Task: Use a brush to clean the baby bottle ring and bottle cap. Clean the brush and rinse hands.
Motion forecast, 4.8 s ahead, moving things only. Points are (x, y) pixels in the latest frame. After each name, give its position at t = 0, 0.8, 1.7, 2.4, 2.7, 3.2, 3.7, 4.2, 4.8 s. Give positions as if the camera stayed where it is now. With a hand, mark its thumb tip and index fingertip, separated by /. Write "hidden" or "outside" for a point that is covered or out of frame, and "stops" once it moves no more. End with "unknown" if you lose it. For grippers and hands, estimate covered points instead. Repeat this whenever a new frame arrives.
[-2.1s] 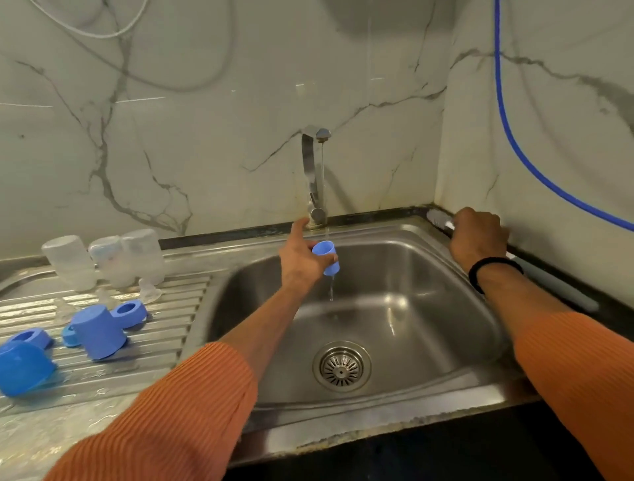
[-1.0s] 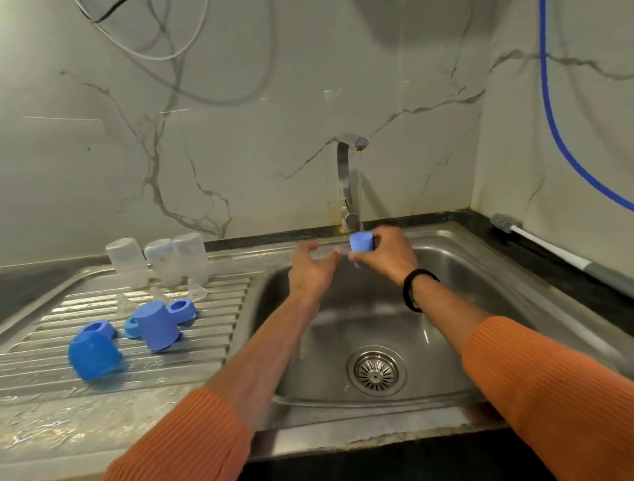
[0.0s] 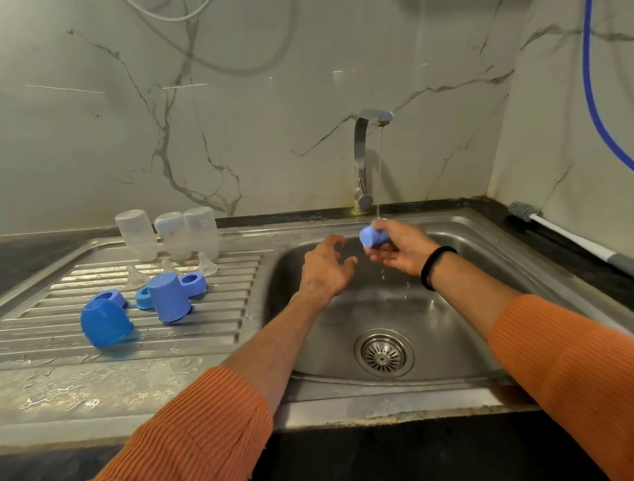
light blue bottle cap: (373, 236) (362, 250) (174, 223) (70, 311) stops
grey and white bottle brush: (597, 250) (597, 250) (597, 250) (597, 250) (597, 250) (597, 250) (597, 250) (526, 211) (383, 257)
left hand: (356, 259)/(343, 240) (341, 261)/(343, 241) (135, 223)/(147, 209) (40, 321)/(38, 295) (17, 312)/(28, 276) (230, 248)/(233, 226) (383, 256)/(386, 250) (361, 255)/(368, 253) (383, 191)/(370, 185)
right hand: (372, 227)/(373, 237) (358, 272)/(365, 260) (142, 235)/(183, 214) (34, 317)/(53, 295) (30, 294)/(51, 284) (267, 248)/(272, 249) (426, 238)/(420, 240) (547, 228)/(551, 221) (389, 232)/(381, 239)

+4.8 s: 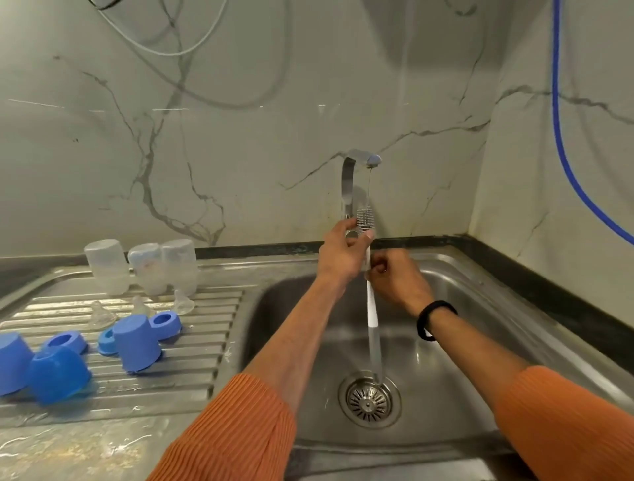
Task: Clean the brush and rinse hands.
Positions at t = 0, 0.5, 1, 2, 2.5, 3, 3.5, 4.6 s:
grey and white bottle brush: (371, 303) (374, 257) (383, 254) (440, 303) (431, 335) (439, 345) (460, 327) (561, 294)
left hand: (370, 231)/(357, 223) (363, 211)/(346, 203) (327, 292)/(317, 286) (324, 276)/(339, 266) (303, 333)/(318, 317) (301, 331)/(315, 309) (302, 329)/(318, 312) (315, 339)/(311, 322)
right hand: (376, 272)/(368, 280) (379, 254)/(370, 253) (352, 282)/(332, 275) (393, 282)/(380, 277) (391, 333)/(385, 336) (399, 333)/(393, 338) (410, 315)/(405, 313) (545, 271)/(541, 273)

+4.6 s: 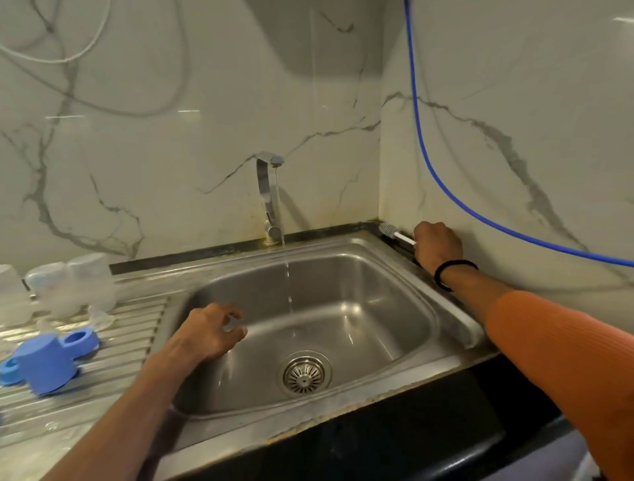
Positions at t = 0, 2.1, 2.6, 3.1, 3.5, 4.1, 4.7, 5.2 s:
right hand: (426, 240)/(425, 242) (273, 256)/(270, 260) (280, 248)/(272, 249) (298, 271)/(294, 270) (302, 260)/(300, 258) (289, 276)/(288, 277) (265, 319)/(257, 312) (134, 279)/(126, 264)

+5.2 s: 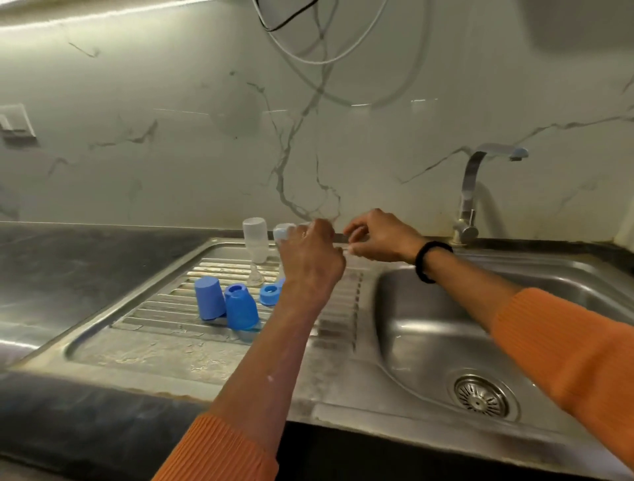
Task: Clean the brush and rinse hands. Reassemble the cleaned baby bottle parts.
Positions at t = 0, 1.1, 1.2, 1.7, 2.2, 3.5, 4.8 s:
clear baby bottle: hidden (447, 254) (458, 255) (455, 308) (503, 337) (463, 302) (318, 338)
left hand: (333, 245)/(329, 231) (418, 260)/(416, 253) (431, 260)/(432, 252) (429, 275)/(424, 269) (425, 270)/(421, 264) (419, 266)/(418, 259) (334, 322)/(333, 260)
right hand: (352, 249)/(345, 235) (455, 239)/(455, 238) (478, 241)/(469, 245) (463, 303)/(479, 302) (473, 331)/(495, 306) (462, 288)/(494, 253) (333, 355)/(327, 310)

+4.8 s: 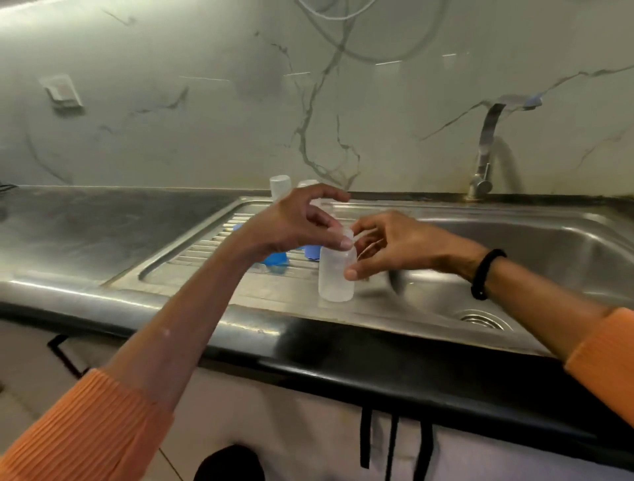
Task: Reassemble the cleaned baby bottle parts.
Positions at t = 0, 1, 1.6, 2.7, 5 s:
light blue bottle ring: hidden (330, 232) (362, 228) (509, 265) (441, 250)
clear bottle nipple: (307, 219) (307, 219) (307, 219) (307, 219) (424, 184)
left hand: (350, 247)/(350, 200) (292, 213)/(288, 208) (292, 181)/(286, 185) (467, 266)/(452, 257) (448, 255)/(435, 242)
right hand: (349, 274)/(344, 243) (320, 235)/(321, 225) (361, 236)/(368, 232) (506, 271)/(513, 266) (434, 184)/(431, 176)

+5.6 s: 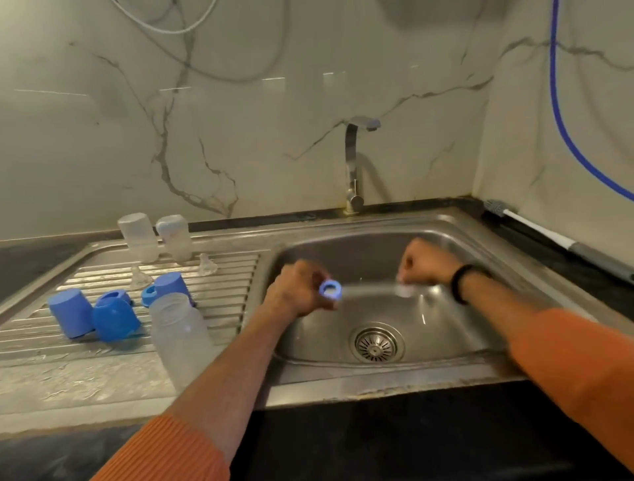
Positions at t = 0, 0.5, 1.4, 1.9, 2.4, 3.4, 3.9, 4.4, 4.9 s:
light blue bottle ring: (331, 291) (316, 252) (327, 250) (333, 254) (330, 257) (333, 253) (334, 252) (340, 254) (340, 251)
clear bottle nipple: (404, 289) (405, 285) (369, 262) (352, 255) (339, 257) (336, 256) hidden hidden hidden
left hand: (339, 305)/(331, 282) (328, 261)/(313, 246) (337, 255)/(320, 242) (335, 257)/(333, 261) (331, 257)/(331, 266) (339, 255)/(334, 260) (327, 260)/(330, 259) (327, 249)/(328, 248) (332, 245)/(334, 245)
right hand: (398, 277)/(397, 277) (397, 273)/(401, 274) (369, 253)/(369, 254) (342, 263)/(356, 246) (337, 264)/(338, 246) (343, 259)/(343, 246) (338, 265)/(340, 244) (336, 261)/(339, 249) (339, 254)/(337, 246)

